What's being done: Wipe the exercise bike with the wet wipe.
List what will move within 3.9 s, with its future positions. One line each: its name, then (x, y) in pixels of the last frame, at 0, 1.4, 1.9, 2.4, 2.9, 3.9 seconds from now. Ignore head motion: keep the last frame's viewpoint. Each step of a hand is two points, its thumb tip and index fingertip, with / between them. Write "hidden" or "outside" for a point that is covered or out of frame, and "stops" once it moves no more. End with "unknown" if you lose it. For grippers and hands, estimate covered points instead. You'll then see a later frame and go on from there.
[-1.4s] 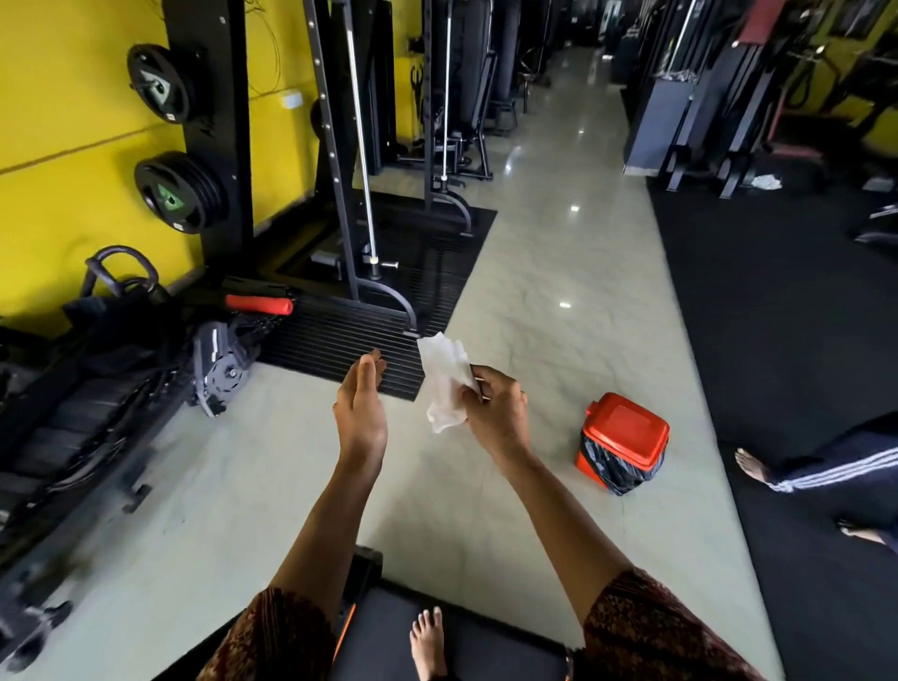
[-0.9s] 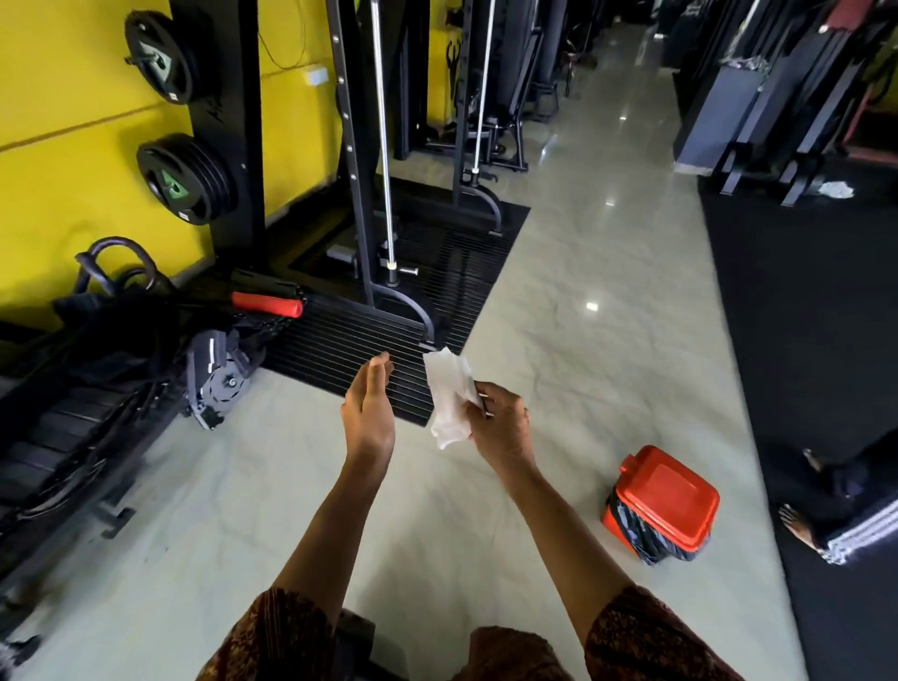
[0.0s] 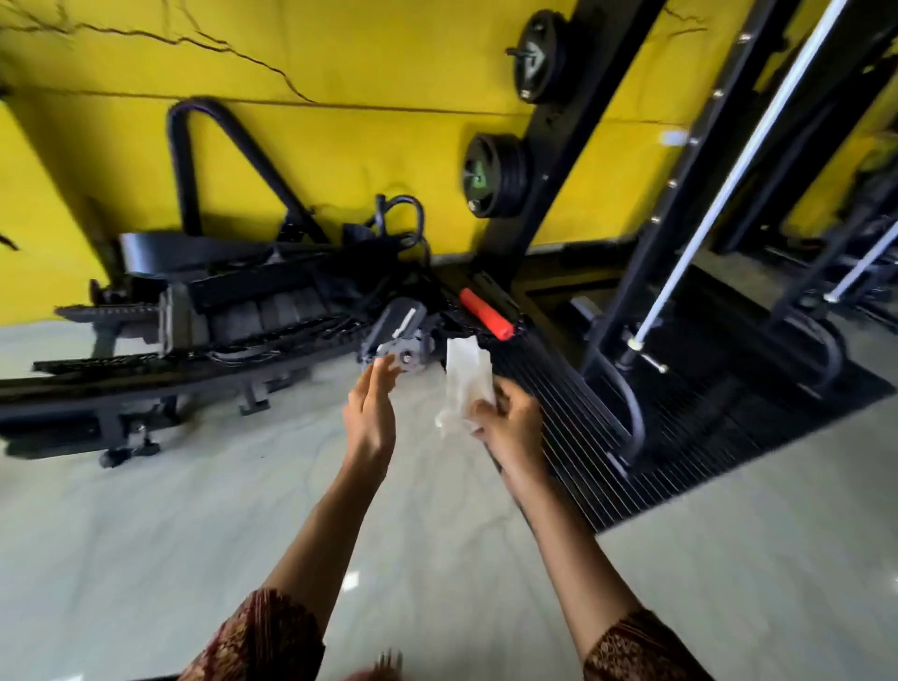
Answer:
white wet wipe: (466, 382) outside outside outside hidden hidden
left hand: (373, 356)/(393, 354) outside outside unknown
right hand: (464, 407)/(455, 391) outside outside outside unknown

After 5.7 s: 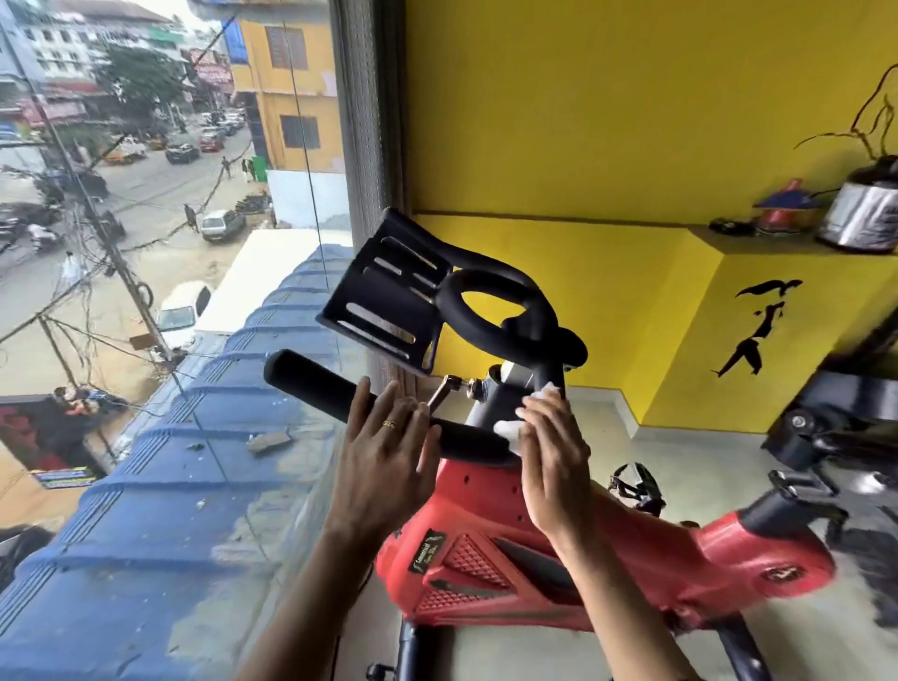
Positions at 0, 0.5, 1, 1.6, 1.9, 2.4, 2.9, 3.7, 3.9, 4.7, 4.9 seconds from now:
white wet wipe: (518, 424) (540, 392) (542, 422) (538, 405) (540, 399) (507, 439) (453, 430) (353, 412) (431, 435) (534, 418) (542, 401)
left hand: (425, 417)/(418, 407) (508, 418)/(492, 430) (503, 420)/(491, 433) (507, 420)/(492, 429) (496, 436)/(479, 415) (339, 411)/(338, 379) (239, 366)/(248, 343) (306, 382)/(313, 354) (391, 408)/(388, 396) (495, 423)/(484, 427) (495, 425)/(483, 429)
right hand: (534, 412)/(526, 405) (547, 394)/(523, 374) (551, 426)/(533, 390) (556, 396)/(529, 375) (555, 399)/(560, 373) (464, 450)/(496, 415) (284, 374)/(285, 321) (346, 395)/(366, 396) (425, 445)/(439, 407) (540, 419)/(513, 420) (559, 392)/(527, 384)

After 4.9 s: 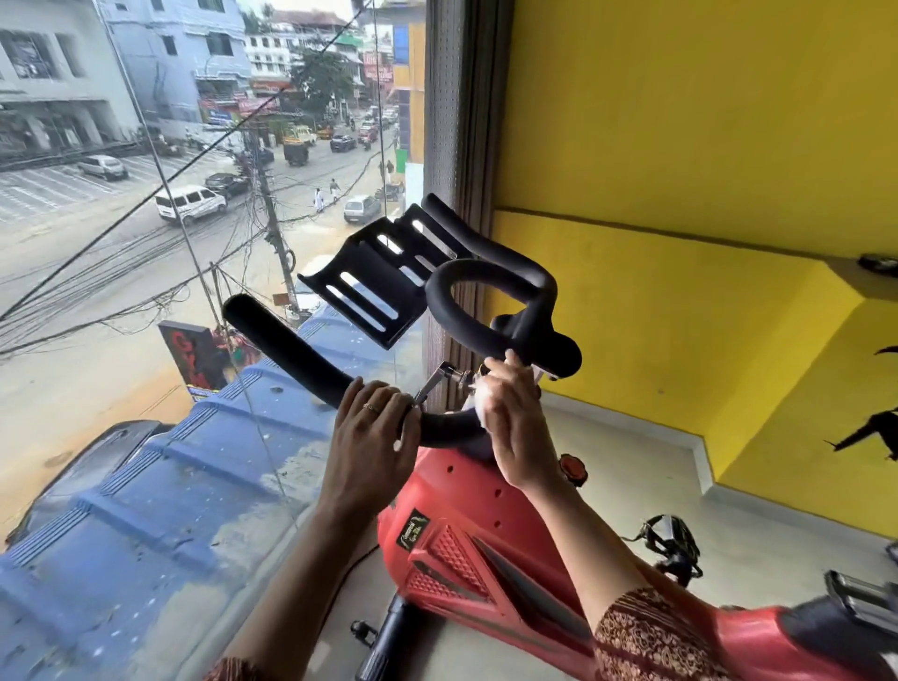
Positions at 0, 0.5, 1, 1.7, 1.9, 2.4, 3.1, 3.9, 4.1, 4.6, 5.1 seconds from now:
white wet wipe: (485, 397) (495, 281) (483, 183) (434, 209) (475, 234) (465, 223) (498, 251) (538, 279) (536, 282) (535, 278) (429, 180)
left hand: (410, 403)/(409, 408) (426, 277)/(445, 287) (443, 158)/(448, 172) (426, 185)/(416, 176) (437, 199)/(431, 189) (428, 206)/(428, 187) (492, 245)/(482, 226) (532, 268)/(512, 293) (531, 266)/(516, 290) (539, 265)/(511, 288) (445, 214)/(421, 188)
right hand: (498, 390)/(481, 378) (514, 257)/(499, 261) (495, 163)/(483, 173) (431, 216)/(431, 196) (474, 232)/(464, 239) (465, 226)/(473, 238) (500, 255)/(492, 256) (546, 272)/(525, 284) (552, 280)/(526, 291) (547, 275)/(529, 283) (442, 194)/(429, 177)

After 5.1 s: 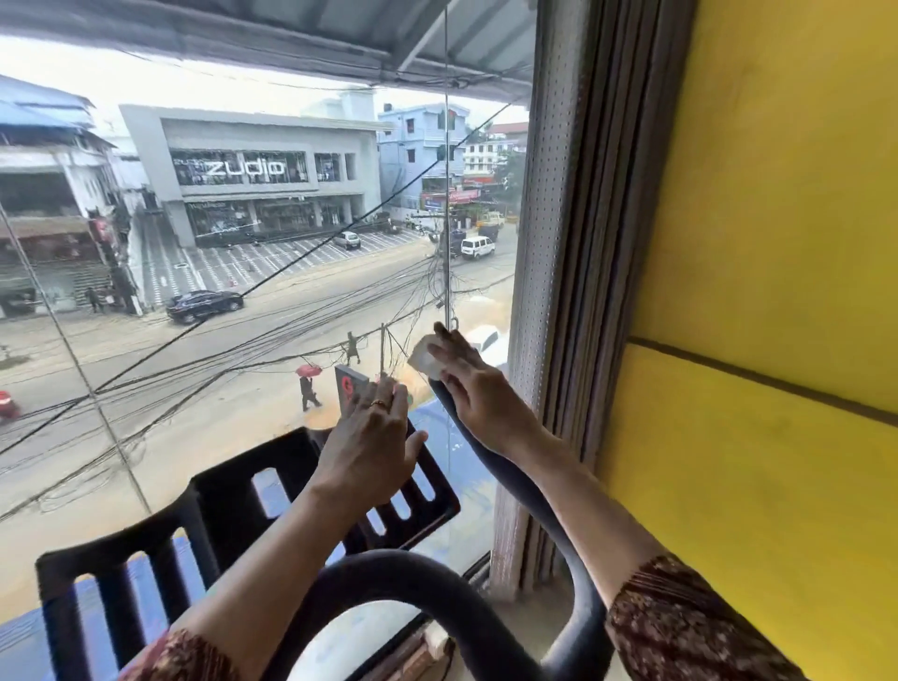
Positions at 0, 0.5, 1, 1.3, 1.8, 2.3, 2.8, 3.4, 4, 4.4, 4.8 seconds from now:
white wet wipe: (427, 357) (470, 436) (437, 380) (489, 455) (434, 378) (451, 415) hidden hidden (599, 583) (592, 548) (572, 657)
left hand: (428, 421)/(406, 369) (430, 416)/(409, 357) (430, 419)/(409, 361) (430, 419)/(409, 363) (430, 418)/(409, 361) (429, 417)/(411, 363) (427, 420)/(407, 366) (437, 438)/(424, 402) (523, 576)/(495, 614) (524, 627)/(501, 626) (511, 673)/(514, 618)
right hand: (442, 381)/(432, 349) (488, 466)/(471, 462) (459, 421)/(433, 389) (491, 436)/(460, 417) (444, 400)/(424, 371) (461, 417)/(447, 396) (468, 445)/(459, 439) (485, 439)/(445, 408) (574, 616)/(546, 612) (594, 559)/(568, 529) outside/(560, 622)

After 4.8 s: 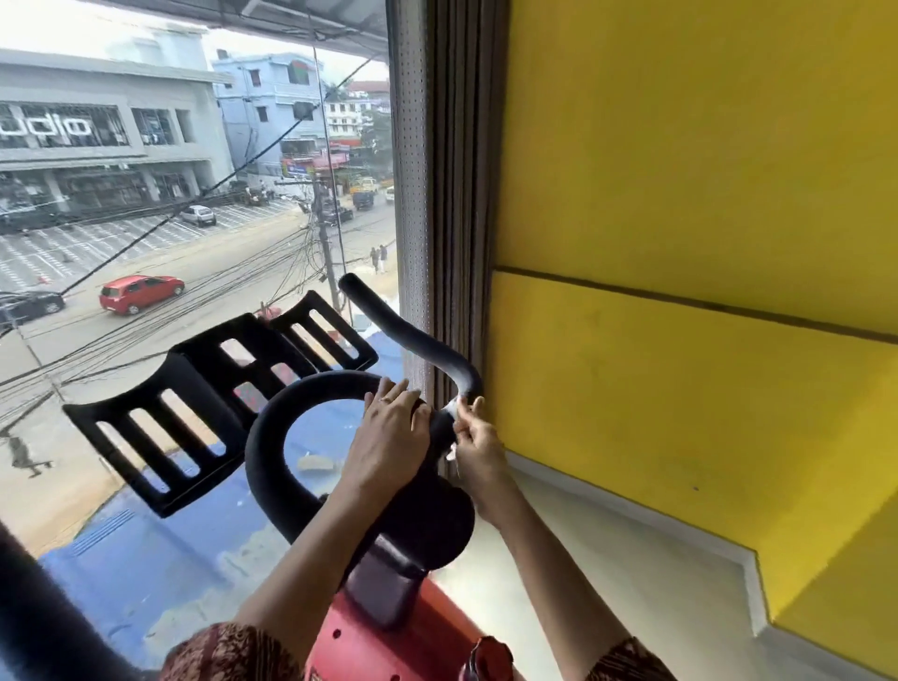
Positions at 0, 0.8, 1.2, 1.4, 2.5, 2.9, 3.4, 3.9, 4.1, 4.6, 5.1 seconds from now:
white wet wipe: (457, 409) outside outside outside outside outside outside outside outside outside outside
left hand: (421, 398)/(421, 384) outside outside outside outside outside outside outside outside outside outside
right hand: (451, 423)/(450, 397) outside outside outside outside outside outside outside outside outside outside

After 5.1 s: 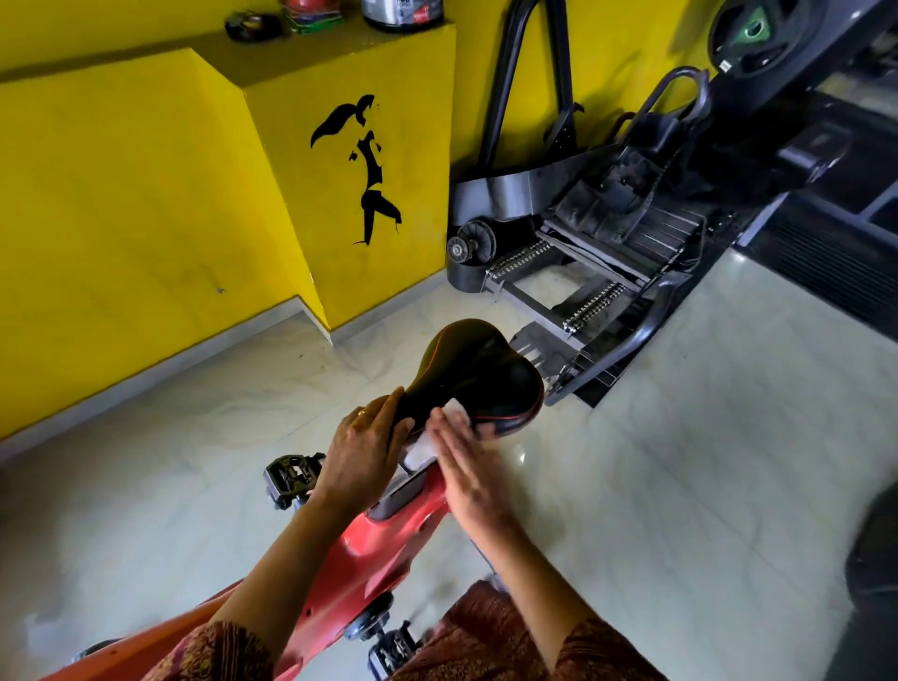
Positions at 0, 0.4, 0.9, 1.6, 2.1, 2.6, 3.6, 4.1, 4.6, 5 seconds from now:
white wet wipe: (452, 417) (436, 412) (483, 376) (411, 408) (454, 340) (416, 376) (501, 369) (488, 352) (502, 414) (459, 374)
left hand: (408, 419)/(394, 397) (408, 415)/(394, 396) (408, 414)/(394, 396) (407, 415)/(397, 400) (406, 413)/(393, 402) (408, 410)/(398, 402) (448, 389)/(426, 375) (451, 385)/(426, 374) (450, 393)/(427, 375) (424, 412)/(410, 391)
right hand: (472, 448)/(456, 407) (457, 427)/(449, 391) (492, 380)/(482, 351) (451, 417)/(428, 389) (474, 345)/(453, 332) (420, 372)/(419, 380) (511, 358)/(496, 343) (495, 350)/(491, 325) (498, 422)/(493, 392) (465, 396)/(454, 363)

